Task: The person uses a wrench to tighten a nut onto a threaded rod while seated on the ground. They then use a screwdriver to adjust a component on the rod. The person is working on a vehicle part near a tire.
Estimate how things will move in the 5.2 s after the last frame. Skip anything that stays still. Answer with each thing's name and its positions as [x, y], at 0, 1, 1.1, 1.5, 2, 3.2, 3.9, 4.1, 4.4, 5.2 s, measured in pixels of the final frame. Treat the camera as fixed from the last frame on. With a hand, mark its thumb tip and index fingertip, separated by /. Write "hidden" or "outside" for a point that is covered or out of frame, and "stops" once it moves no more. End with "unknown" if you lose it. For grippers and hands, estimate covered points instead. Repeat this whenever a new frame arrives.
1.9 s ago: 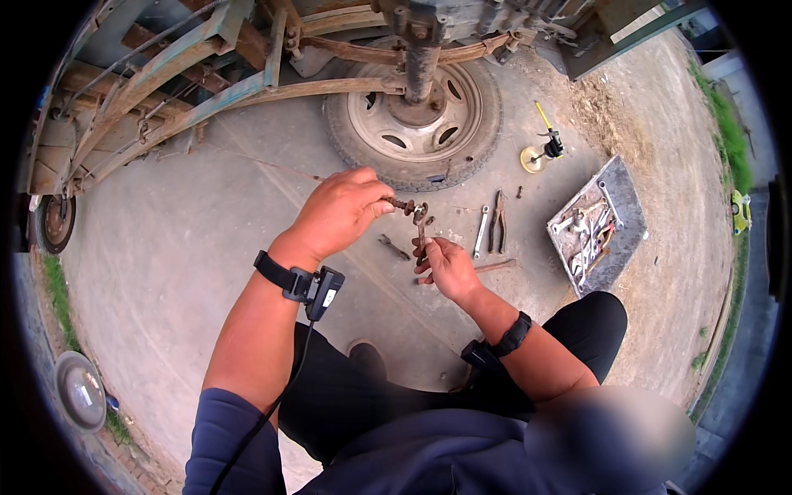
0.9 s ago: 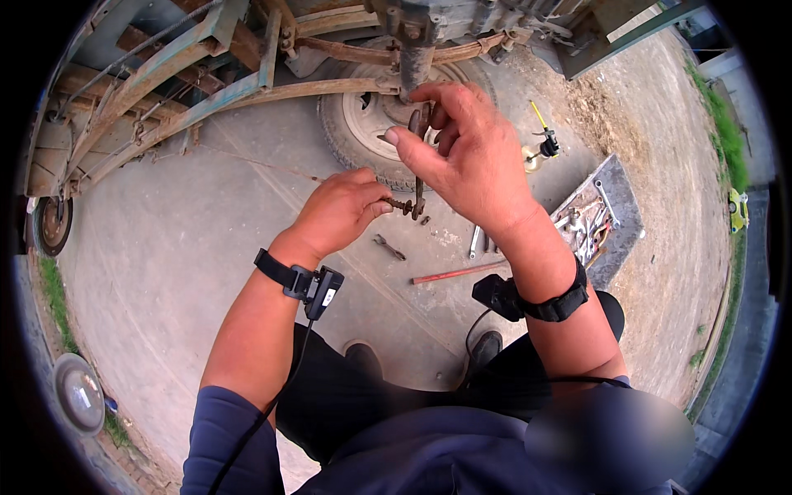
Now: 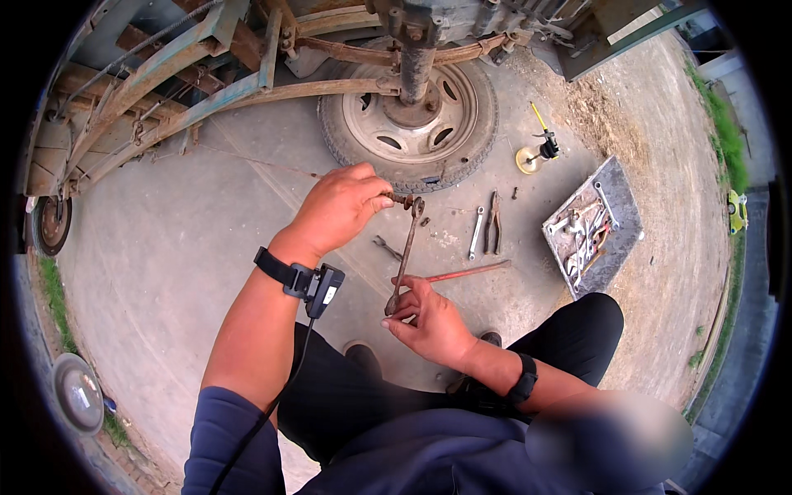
rusty open-end wrench: [405, 256] [431, 197] [430, 217] [411, 254] [426, 174] [405, 241] [432, 217] [414, 245] [417, 260] [439, 209]
right hand: [387, 323]/[397, 278] [445, 164]/[440, 177] [434, 199]/[428, 213] [410, 315]/[422, 257] [423, 153]/[437, 115] [385, 311]/[386, 253] [435, 200]/[431, 211] [416, 266]/[406, 269] [401, 333]/[418, 267] [447, 192]/[441, 200]

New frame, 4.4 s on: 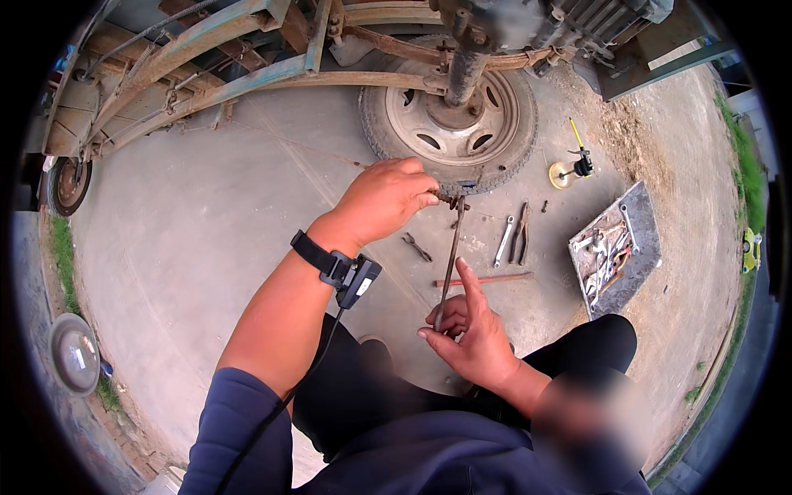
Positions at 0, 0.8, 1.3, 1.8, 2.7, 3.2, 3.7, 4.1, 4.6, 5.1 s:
rusty open-end wrench: [450, 262] [471, 213] [449, 259] [474, 171] [452, 259] [486, 167] [448, 241] [435, 259] [439, 245] [430, 252]
right hand: [426, 334]/[451, 270] [481, 198]/[474, 205] [426, 328]/[444, 271] [470, 137]/[485, 112] [432, 341]/[440, 275] [516, 102]/[512, 108] [452, 257]/[443, 265] [420, 296]/[400, 327] [442, 245]/[396, 311] [410, 272]/[388, 312]

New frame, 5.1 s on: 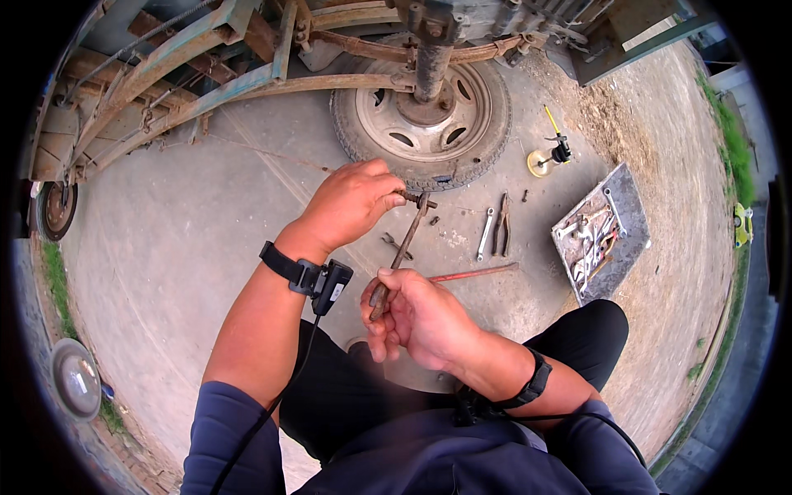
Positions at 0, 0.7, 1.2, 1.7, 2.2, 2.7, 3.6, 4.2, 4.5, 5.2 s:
rusty open-end wrench: [403, 250] [431, 230] [444, 161] [384, 202] [412, 257] [415, 256] [445, 199] [463, 221] [450, 216] [444, 218]
right hand: [384, 271]/[365, 313] [428, 245]/[433, 238] [466, 134]/[457, 105] [382, 221]/[363, 173] [406, 319]/[393, 308] [418, 301]/[406, 290] [446, 201]/[439, 195] [441, 203]/[437, 219] [419, 205]/[429, 223] [422, 212]/[432, 214]

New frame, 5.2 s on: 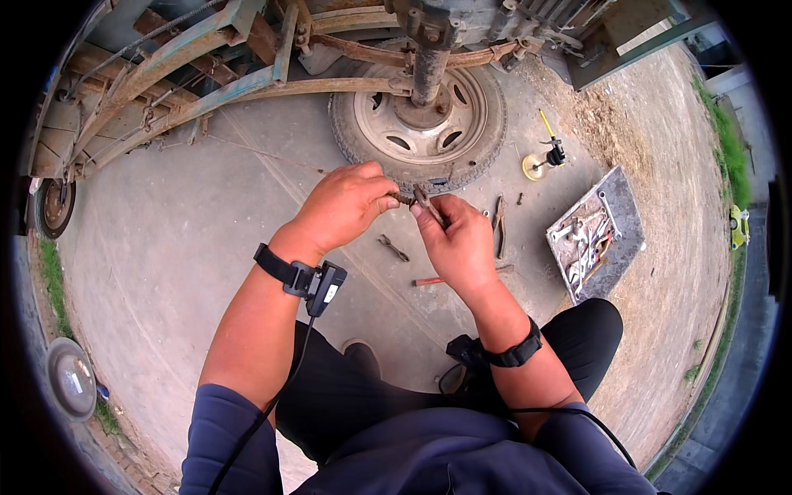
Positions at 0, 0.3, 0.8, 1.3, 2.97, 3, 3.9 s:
right hand: [418, 212]/[428, 214] [415, 207]/[424, 223] [419, 201]/[429, 208] [415, 200]/[416, 228] [414, 212]/[427, 228] [413, 209]/[424, 228] [411, 208]/[429, 216]

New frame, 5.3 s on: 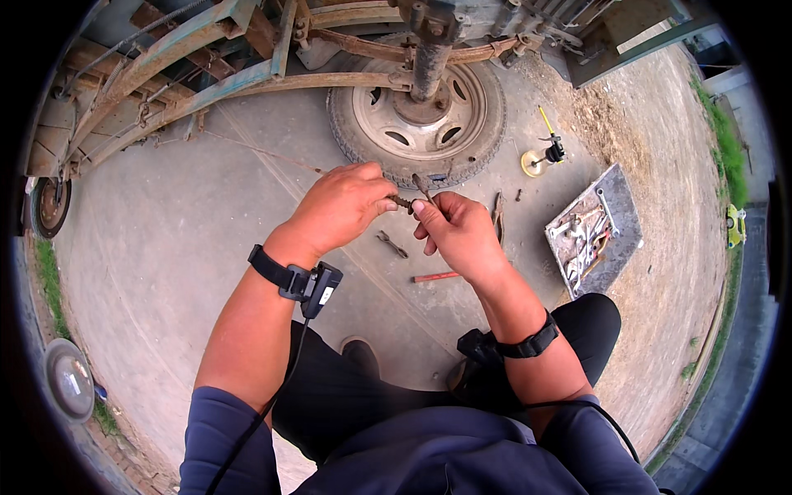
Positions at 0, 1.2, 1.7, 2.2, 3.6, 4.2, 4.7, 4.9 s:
rusty open-end wrench: [438, 213] [439, 214] [438, 217] [441, 215] [439, 216] [439, 216] [431, 284] [424, 277]
right hand: [414, 203]/[419, 224] [415, 207]/[426, 223] [414, 213]/[430, 216] [417, 209]/[427, 218] [416, 209]/[427, 211] [414, 203]/[419, 226] [429, 244]/[405, 260] [430, 234]/[408, 251]

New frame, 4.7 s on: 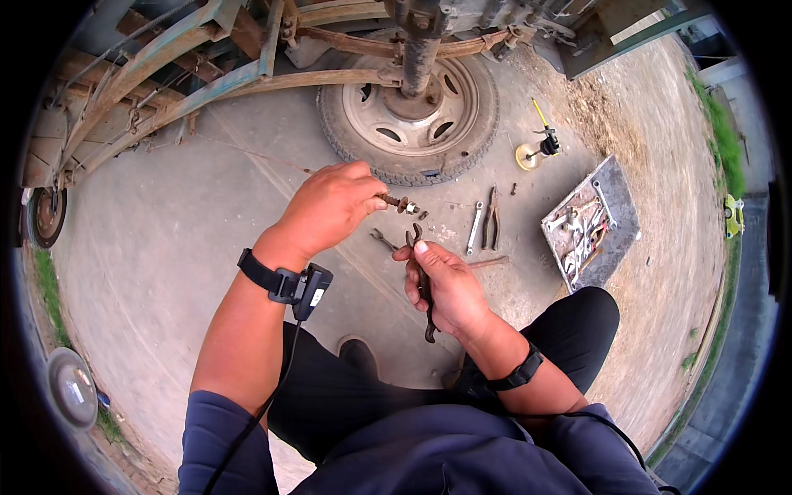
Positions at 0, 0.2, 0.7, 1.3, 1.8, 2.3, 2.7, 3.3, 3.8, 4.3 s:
rusty open-end wrench: [424, 282] [417, 275] [405, 269] [431, 232] [448, 165] [461, 181] [452, 254] [406, 270] [394, 263] [443, 225]
right hand: [421, 241]/[398, 258] [422, 231]/[400, 249] [418, 222]/[394, 239] [417, 230]/[413, 231] [443, 185]/[444, 180] [445, 209]/[447, 200] [427, 255]/[433, 256] [416, 232]/[398, 240] [416, 218]/[392, 224] [428, 224]/[425, 224]

